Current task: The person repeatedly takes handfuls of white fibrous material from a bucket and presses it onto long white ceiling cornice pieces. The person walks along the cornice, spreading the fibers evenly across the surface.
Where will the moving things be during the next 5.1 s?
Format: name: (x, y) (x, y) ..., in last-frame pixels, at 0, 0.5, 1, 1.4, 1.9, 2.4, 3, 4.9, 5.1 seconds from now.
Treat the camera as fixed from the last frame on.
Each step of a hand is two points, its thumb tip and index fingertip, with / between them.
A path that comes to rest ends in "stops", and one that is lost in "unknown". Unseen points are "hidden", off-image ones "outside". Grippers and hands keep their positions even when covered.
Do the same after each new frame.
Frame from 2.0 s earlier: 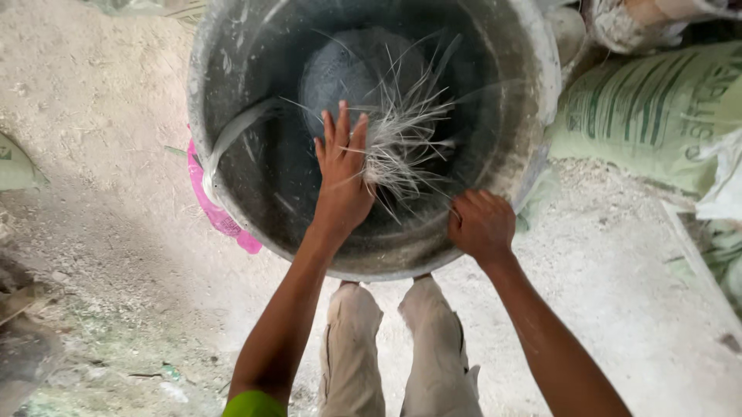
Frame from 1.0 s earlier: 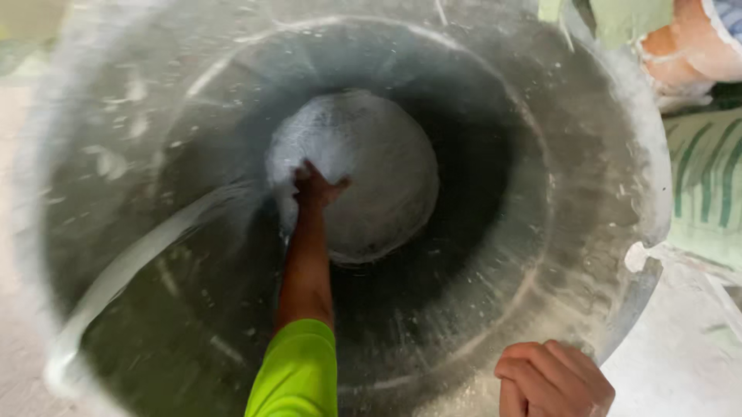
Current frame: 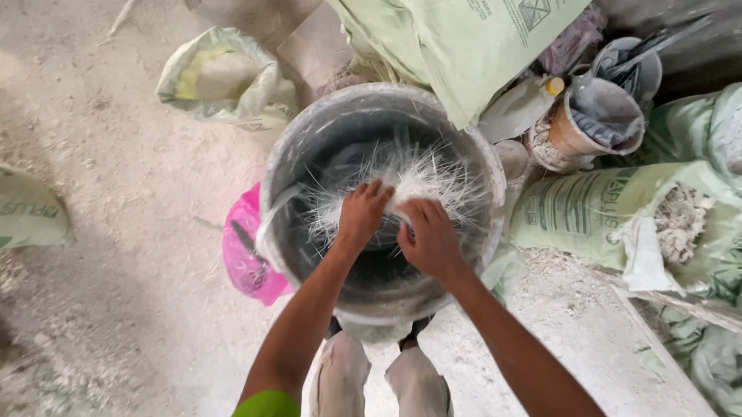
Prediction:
bundle of white fibers: (408, 191) (398, 206) (480, 187) (546, 187) outside outside outside outside outside
left hand: (378, 200)/(389, 185) (391, 196)/(409, 180) (448, 231)/(443, 104) (484, 259)/(510, 199) (419, 201)/(421, 194) (598, 287)/(598, 229) outside outside outside
right hand: (405, 229)/(399, 207) (383, 230)/(395, 151) (461, 181)/(474, 151) (518, 179)/(551, 148) unknown

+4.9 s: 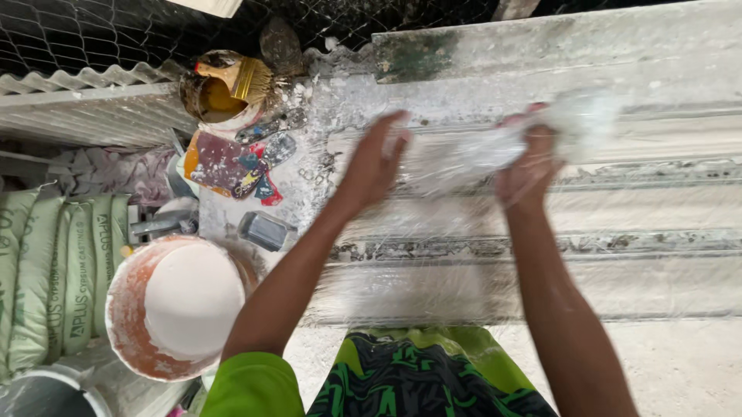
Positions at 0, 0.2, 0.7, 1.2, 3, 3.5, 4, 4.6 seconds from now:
bundle of white fibers: (533, 137) (519, 126) (647, 103) (600, 102) (679, 98) outside outside outside
left hand: (406, 137)/(403, 115) (405, 147)/(408, 144) (327, 157)/(319, 131) (368, 146)/(370, 147) (556, 167)/(554, 163) (533, 149)/(520, 143) (539, 150)/(517, 130) (565, 143)/(544, 130)
right hand: (535, 121)/(533, 103) (503, 122)/(515, 101) (658, 82)/(669, 69) (626, 90)/(635, 88) (680, 85)/(669, 67) (739, 90)/outside outside outside

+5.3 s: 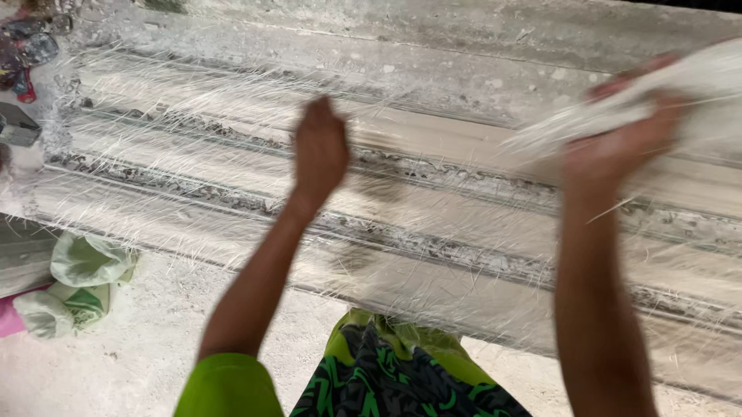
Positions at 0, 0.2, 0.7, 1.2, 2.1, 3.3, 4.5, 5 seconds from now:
bundle of white fibers: (638, 98) (559, 116) (599, 135) outside outside outside outside outside
left hand: (353, 110)/(344, 112) (441, 172)/(447, 167) (463, 163)/(461, 150) (453, 131)/(434, 110) (571, 180)/(562, 182) (638, 193)/(631, 197) outside outside
right hand: (686, 67)/(664, 43) (565, 101)/(563, 85) (628, 132)/(601, 105) outside outside outside outside outside

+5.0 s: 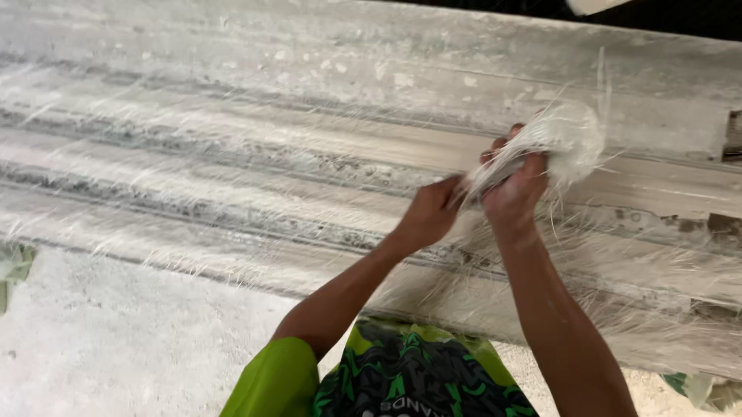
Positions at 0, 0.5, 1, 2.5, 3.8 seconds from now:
bundle of white fibers: (539, 141) (694, 139) outside outside outside
left hand: (460, 187)/(461, 174) (442, 170)/(429, 139) (400, 144)/(403, 144) (650, 183)/(617, 163) (675, 220)/(662, 211)
right hand: (552, 137)/(538, 118) (726, 136)/(703, 103) outside outside outside

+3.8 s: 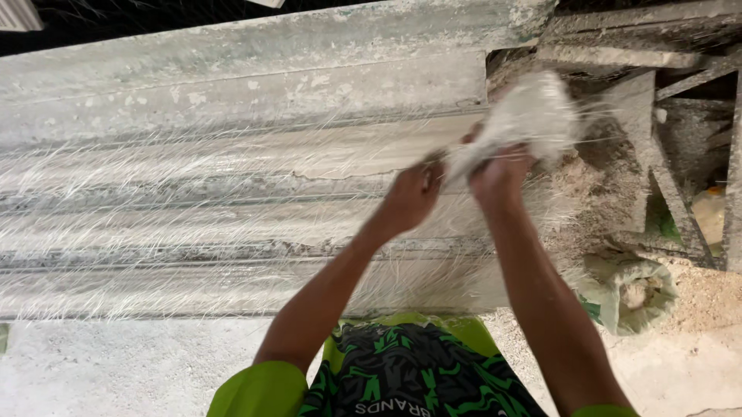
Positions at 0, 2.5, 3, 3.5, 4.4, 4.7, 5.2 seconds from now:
bundle of white fibers: (516, 122) hidden outside (728, 76) (614, 115) (608, 140) (609, 144)
left hand: (437, 167)/(440, 160) (523, 126)/(513, 133) (504, 132)/(494, 118) (441, 133)/(444, 137) (399, 186)/(397, 172) (437, 219)/(441, 192) (427, 201)/(427, 182)

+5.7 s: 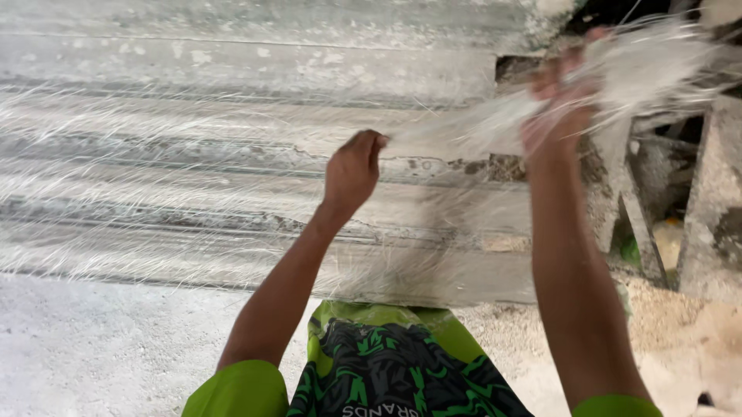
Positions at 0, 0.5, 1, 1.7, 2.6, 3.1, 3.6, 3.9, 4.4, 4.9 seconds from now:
bundle of white fibers: (603, 79) (578, 99) (423, 141) (167, 89) (85, 32) outside outside outside outside outside
left hand: (386, 135)/(385, 141) (293, 104)/(291, 107) (143, 100)/(147, 103) (23, 100)/(30, 103) outside outside outside outside outside outside
right hand: (631, 49)/(598, 32) (667, 47)/(630, 57) (458, 100)/(432, 108) (156, 51)/(151, 37) outside outside unknown

